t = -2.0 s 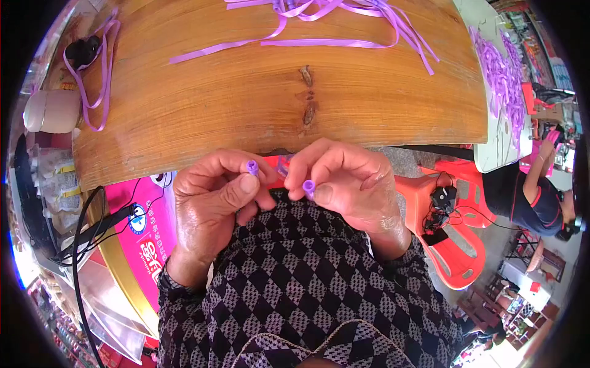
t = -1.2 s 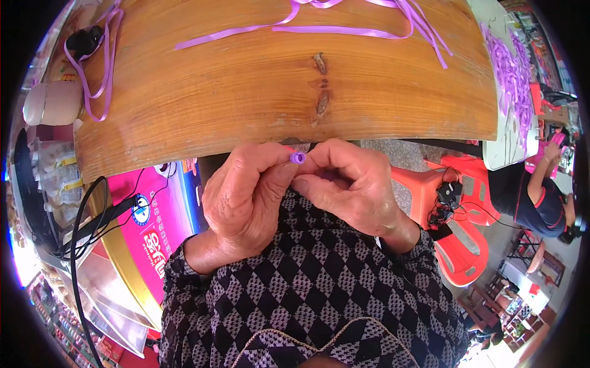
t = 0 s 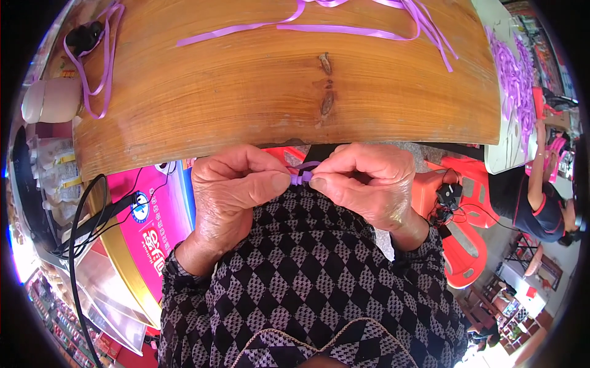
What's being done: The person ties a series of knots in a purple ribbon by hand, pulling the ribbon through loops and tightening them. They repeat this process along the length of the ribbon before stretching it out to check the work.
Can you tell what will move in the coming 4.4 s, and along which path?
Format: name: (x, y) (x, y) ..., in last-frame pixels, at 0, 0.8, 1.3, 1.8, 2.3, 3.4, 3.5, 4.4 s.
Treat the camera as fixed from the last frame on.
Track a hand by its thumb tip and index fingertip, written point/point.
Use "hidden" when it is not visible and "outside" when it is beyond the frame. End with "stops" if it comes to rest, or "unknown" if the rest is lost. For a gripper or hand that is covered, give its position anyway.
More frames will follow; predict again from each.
purple ribbon with clasp: (302, 175) (305, 176) (305, 167) (306, 156) (307, 161) (297, 164) stops
left hand: (282, 177)/(277, 170) (288, 176)/(285, 170) (298, 172)/(299, 165) (288, 147)/(298, 140) (289, 154)/(298, 144) (287, 165)/(285, 155) stops
right hand: (316, 184)/(319, 176) (318, 186)/(319, 179) (302, 198)/(310, 193) (322, 168)/(317, 158) (326, 166)/(319, 159) (308, 169)/(311, 162) (307, 169)/(311, 162) (309, 153)/(303, 157)

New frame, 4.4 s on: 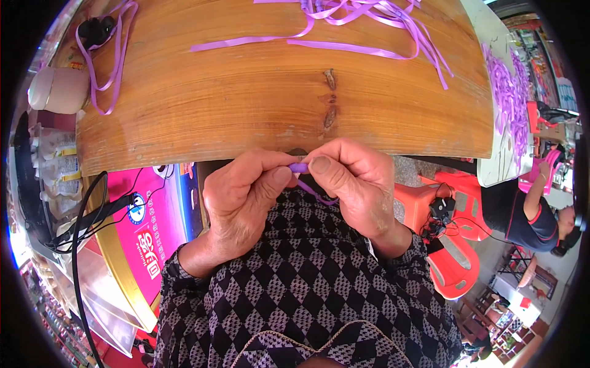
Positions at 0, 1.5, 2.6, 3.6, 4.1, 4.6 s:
purple ribbon with clasp: (300, 169) (285, 173) outside hidden hidden hidden
purple satin ribbon: (304, 32) (304, 32) (304, 32) (313, 46) (314, 47) (292, 68)
left hand: (289, 173)/(291, 160) (268, 165)/(278, 175) (87, 101)/(60, 91) (236, 92)/(228, 91) (354, 146)/(360, 101) (288, 135)/(281, 126)
right hand: (314, 162)/(307, 166) (297, 169)/(289, 156) unknown

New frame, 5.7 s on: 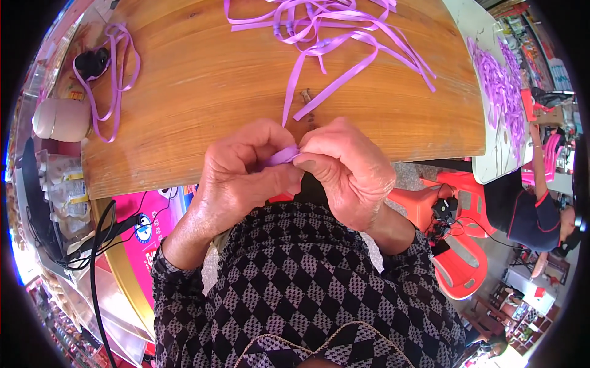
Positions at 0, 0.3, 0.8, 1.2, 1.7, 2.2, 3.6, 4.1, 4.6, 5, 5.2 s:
purple satin ribbon: (290, 92) (290, 90) (286, 95) (294, 92) (281, 97) (272, 98) (283, 103) (278, 106) (281, 106) (293, 102) (291, 101)
left hand: (298, 171)/(295, 155) (295, 170)/(290, 159) (299, 168)/(292, 151) (291, 165)/(283, 137) (281, 163)/(278, 150) (275, 172)/(280, 158) (286, 174)/(287, 171) (287, 178)/(286, 174) (292, 189)/(289, 183) (300, 187)/(294, 145) (278, 183)/(270, 142)
right hand: (298, 165)/(305, 151) (297, 157)/(307, 147) (298, 150)/(307, 145) (299, 155)/(304, 150) (293, 167)/(293, 145) (290, 175)/(295, 153) (298, 185)/(302, 161) (298, 184)/(302, 169) (301, 187)/(309, 179) (310, 184)/(320, 179) (322, 177)/(332, 175)

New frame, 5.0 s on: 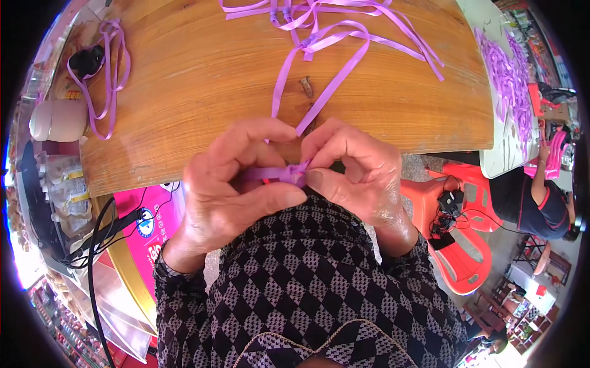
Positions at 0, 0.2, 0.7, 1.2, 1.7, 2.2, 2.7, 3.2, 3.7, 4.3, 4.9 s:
purple satin ribbon: (278, 92) (270, 91) (265, 89) (267, 86) (265, 88) (267, 89) (268, 91) (268, 93) (268, 94) (274, 93) (274, 95)
left hand: (297, 183)/(290, 137) (273, 179)/(264, 135) (298, 206)/(280, 156) (298, 174)/(301, 162) (300, 165)/(301, 157) (297, 166)/(300, 159) (302, 162)/(305, 161) (308, 162)/(308, 162) (307, 169)/(308, 164) (306, 166)/(311, 166) (302, 163)/(310, 163)
right hand: (309, 178)/(319, 174) (321, 171)/(331, 169) (325, 168)/(336, 168) (324, 167)/(329, 161) (318, 166)/(322, 159) (322, 161)/(328, 155) (326, 162)/(330, 157) (323, 169)/(328, 160) (325, 166)/(330, 163) (331, 173)/(331, 160) (326, 170)/(329, 160)

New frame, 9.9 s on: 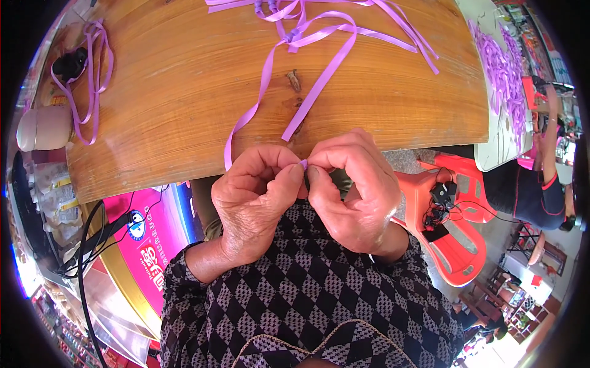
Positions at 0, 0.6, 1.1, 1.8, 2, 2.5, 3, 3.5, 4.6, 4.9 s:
left hand: (295, 170)/(296, 164) (303, 187)/(301, 175) (307, 190)/(305, 178) (308, 186)/(310, 178) (307, 185)/(310, 178) (300, 185)/(306, 180) (294, 196)/(296, 192) (295, 189)/(299, 185) (296, 207)/(292, 204) (274, 226)/(271, 223)
right hand: (322, 166)/(321, 163) (325, 173)/(325, 172) (329, 176)/(331, 172) (334, 175)/(335, 173) (338, 176)/(339, 170) (314, 199)/(313, 176) (322, 199)/(329, 180) (308, 204)/(322, 189) (319, 213)/(335, 209) (316, 234)/(328, 222)

